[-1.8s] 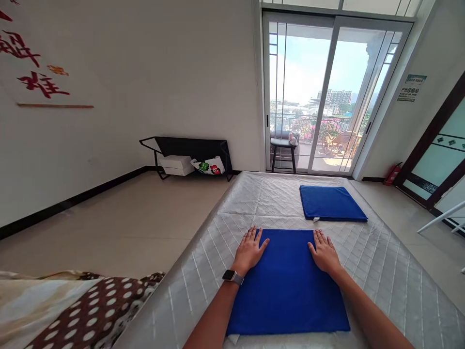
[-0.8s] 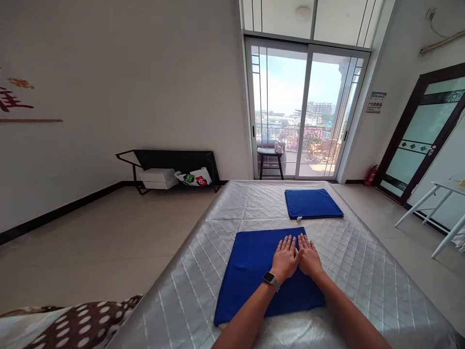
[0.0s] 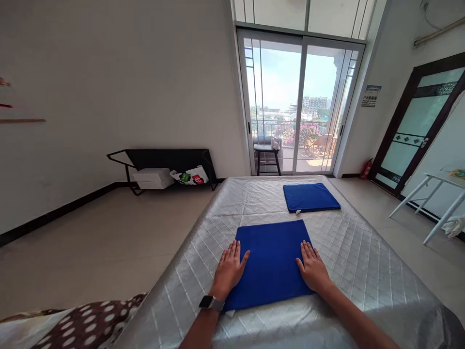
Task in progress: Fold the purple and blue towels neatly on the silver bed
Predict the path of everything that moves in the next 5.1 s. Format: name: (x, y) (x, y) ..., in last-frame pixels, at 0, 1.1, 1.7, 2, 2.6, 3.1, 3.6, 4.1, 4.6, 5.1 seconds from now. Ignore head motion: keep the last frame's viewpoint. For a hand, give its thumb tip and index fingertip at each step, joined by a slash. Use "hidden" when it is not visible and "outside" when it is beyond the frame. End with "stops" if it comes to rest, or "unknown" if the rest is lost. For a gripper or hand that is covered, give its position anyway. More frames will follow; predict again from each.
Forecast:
left hand: (247, 253)/(238, 242) (247, 283)/(236, 265) (269, 278)/(258, 256) (302, 281)/(294, 257) (247, 292)/(230, 272) (249, 286)/(237, 270) (290, 254)/(284, 239) (252, 251)/(241, 240) (242, 258)/(245, 249) (244, 252)/(235, 237)
right hand: (297, 257)/(300, 243) (298, 261)/(301, 247) (300, 273)/(304, 255) (300, 275)/(303, 257) (301, 274)/(305, 257) (295, 251)/(298, 238) (295, 252)/(298, 239) (296, 251)/(300, 238) (292, 231)/(295, 221) (292, 231)/(296, 222)

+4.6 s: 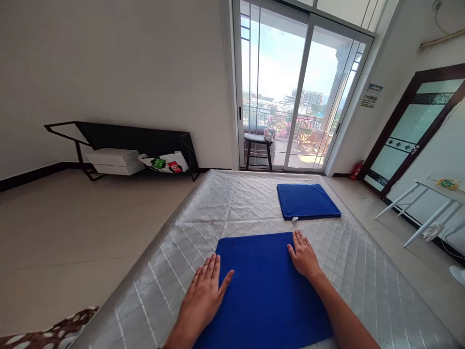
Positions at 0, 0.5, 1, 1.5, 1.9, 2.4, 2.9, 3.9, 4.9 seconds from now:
left hand: (223, 281)/(228, 264) (227, 273)/(216, 250) (292, 248)/(287, 236) (242, 253)/(232, 239) (240, 251)/(230, 238) (240, 251)/(231, 237) (291, 270)/(286, 251) (234, 281)/(223, 260) (242, 309)/(236, 280)
right hand: (288, 244)/(292, 231) (289, 244)/(293, 232) (291, 246)/(291, 232) (289, 245)/(292, 232) (290, 244)/(293, 231) (290, 257)/(294, 241) (290, 257)/(292, 240) (292, 285)/(297, 263) (293, 284)/(296, 262)

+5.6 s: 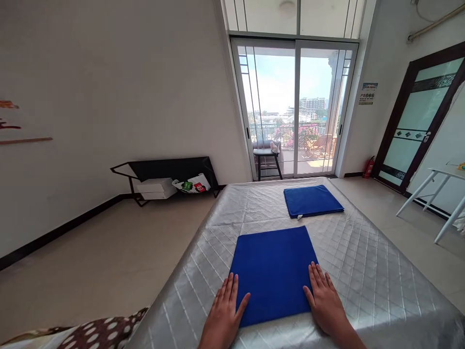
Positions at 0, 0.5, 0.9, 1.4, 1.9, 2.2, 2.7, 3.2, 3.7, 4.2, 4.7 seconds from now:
left hand: (243, 296)/(234, 274) (314, 283)/(310, 263) (245, 298)/(242, 276) (243, 297)/(232, 276) unknown
right hand: (302, 284)/(306, 265) (307, 288)/(302, 267) (301, 284)/(305, 265) (298, 269)/(301, 252) (294, 250)/(299, 238) (296, 251)/(299, 239) (296, 250)/(300, 238) (293, 236)/(296, 226) stops

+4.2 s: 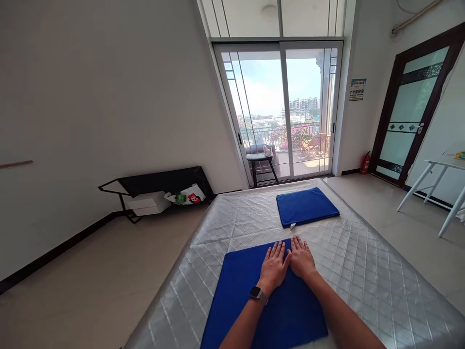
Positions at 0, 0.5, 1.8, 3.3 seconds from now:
left hand: (288, 254)/(284, 243) (242, 264)/(235, 254) unknown
right hand: (289, 249)/(290, 237) (289, 248)/(291, 236) (286, 257)/(292, 242) (295, 288)/(298, 267)

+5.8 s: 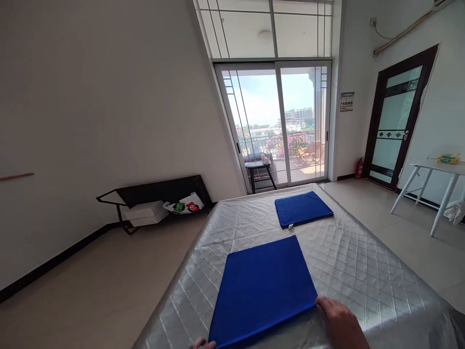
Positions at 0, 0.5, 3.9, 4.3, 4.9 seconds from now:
blue folded towel: (263, 287) (263, 287) hidden (340, 282) (297, 179)
right hand: (320, 301)/(313, 305) (313, 293)/(306, 290) unknown

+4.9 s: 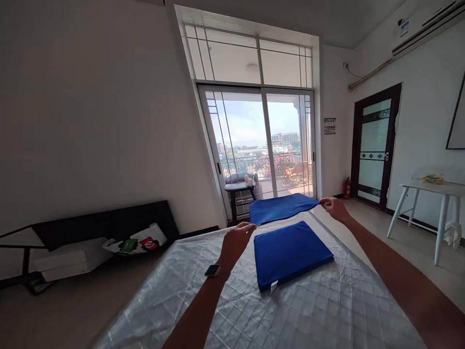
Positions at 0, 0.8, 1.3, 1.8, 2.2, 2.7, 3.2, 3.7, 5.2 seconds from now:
blue folded towel: (283, 207) (289, 250) (286, 264) outside outside outside outside (237, 242) outside
right hand: (322, 204)/(318, 205) (334, 258)/(327, 257) (332, 278)/(323, 271) outside outside outside (320, 304)/(314, 297) (305, 210)/(302, 210) outside

